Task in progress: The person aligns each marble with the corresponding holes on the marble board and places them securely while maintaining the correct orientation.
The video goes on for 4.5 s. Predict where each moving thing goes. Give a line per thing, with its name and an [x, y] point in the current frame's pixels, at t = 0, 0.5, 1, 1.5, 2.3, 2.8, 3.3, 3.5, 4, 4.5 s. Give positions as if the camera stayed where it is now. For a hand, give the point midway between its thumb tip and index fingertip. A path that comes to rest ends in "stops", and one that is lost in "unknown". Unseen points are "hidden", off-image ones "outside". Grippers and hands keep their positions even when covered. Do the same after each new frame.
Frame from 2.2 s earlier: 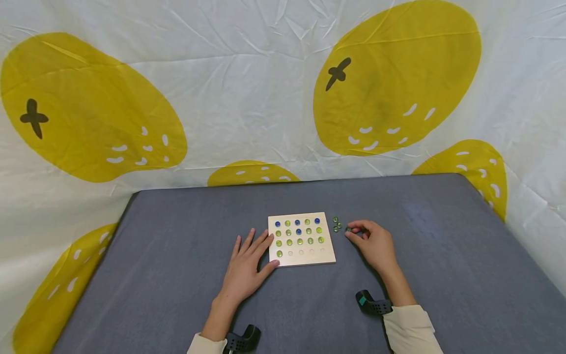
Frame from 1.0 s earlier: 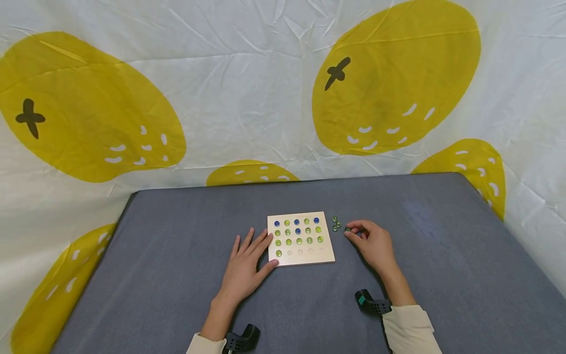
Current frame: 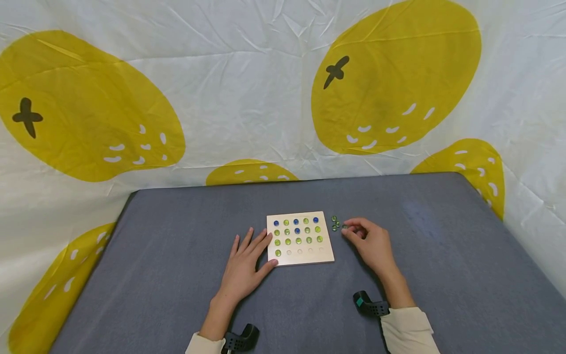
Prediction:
green glass marble: [344, 228] [337, 228] [327, 229] [321, 231] [303, 242] [291, 248] stops
right hand: [350, 228] [342, 229] [332, 231] [326, 234] [306, 244] [295, 251] stops

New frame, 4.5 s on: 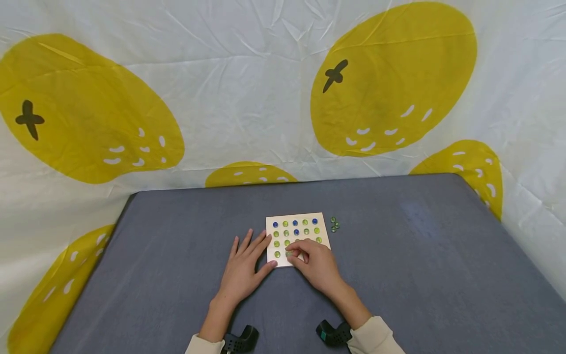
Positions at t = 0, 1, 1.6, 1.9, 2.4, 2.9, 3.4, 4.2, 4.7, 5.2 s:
right hand: [293, 256] [293, 255] [299, 247] [309, 239] [330, 230] [338, 230] [339, 231] stops

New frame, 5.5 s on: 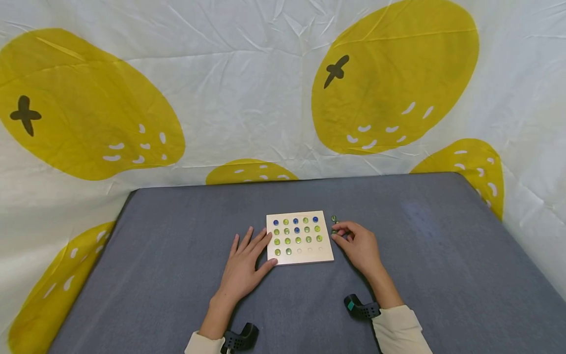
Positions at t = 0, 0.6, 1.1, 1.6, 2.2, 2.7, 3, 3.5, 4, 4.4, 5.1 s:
green glass marble: [334, 231] [333, 232] [331, 230] [323, 233] [310, 242] [303, 246] [302, 248] stops
right hand: [339, 234] [339, 235] [337, 232] [327, 234] [313, 243] [306, 249] [304, 252] stops

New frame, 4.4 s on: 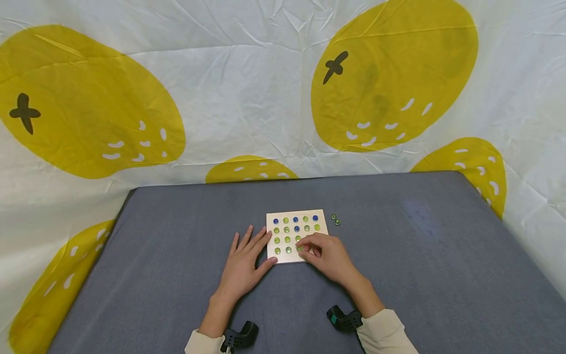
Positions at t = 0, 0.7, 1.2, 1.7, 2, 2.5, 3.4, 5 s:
right hand: [303, 251] [303, 251] [309, 244] [327, 232] [337, 228] [342, 227] [342, 228] [341, 232]

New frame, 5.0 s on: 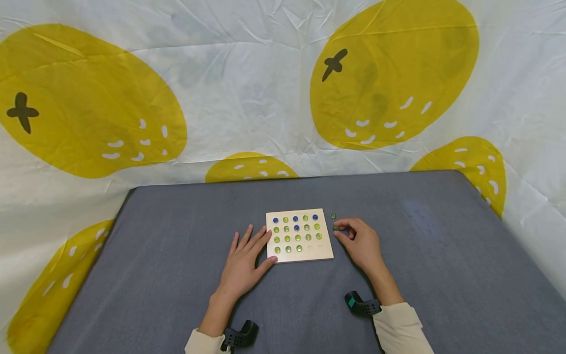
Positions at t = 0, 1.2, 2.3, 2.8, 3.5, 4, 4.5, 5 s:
green glass marble: [336, 228] hidden [330, 225] [321, 231] [314, 237] [310, 240] stops

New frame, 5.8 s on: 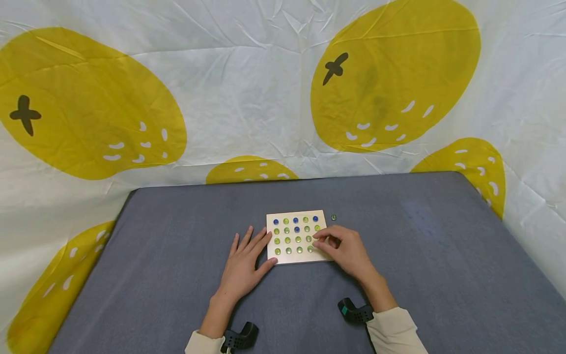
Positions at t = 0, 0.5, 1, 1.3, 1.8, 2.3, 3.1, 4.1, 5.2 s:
green glass marble: [333, 217] [333, 217] [333, 217] [333, 217] [333, 219] [332, 223] [332, 226] stops
right hand: [320, 243] [332, 227] [336, 224] [336, 224] [336, 225] [337, 226] [337, 228] stops

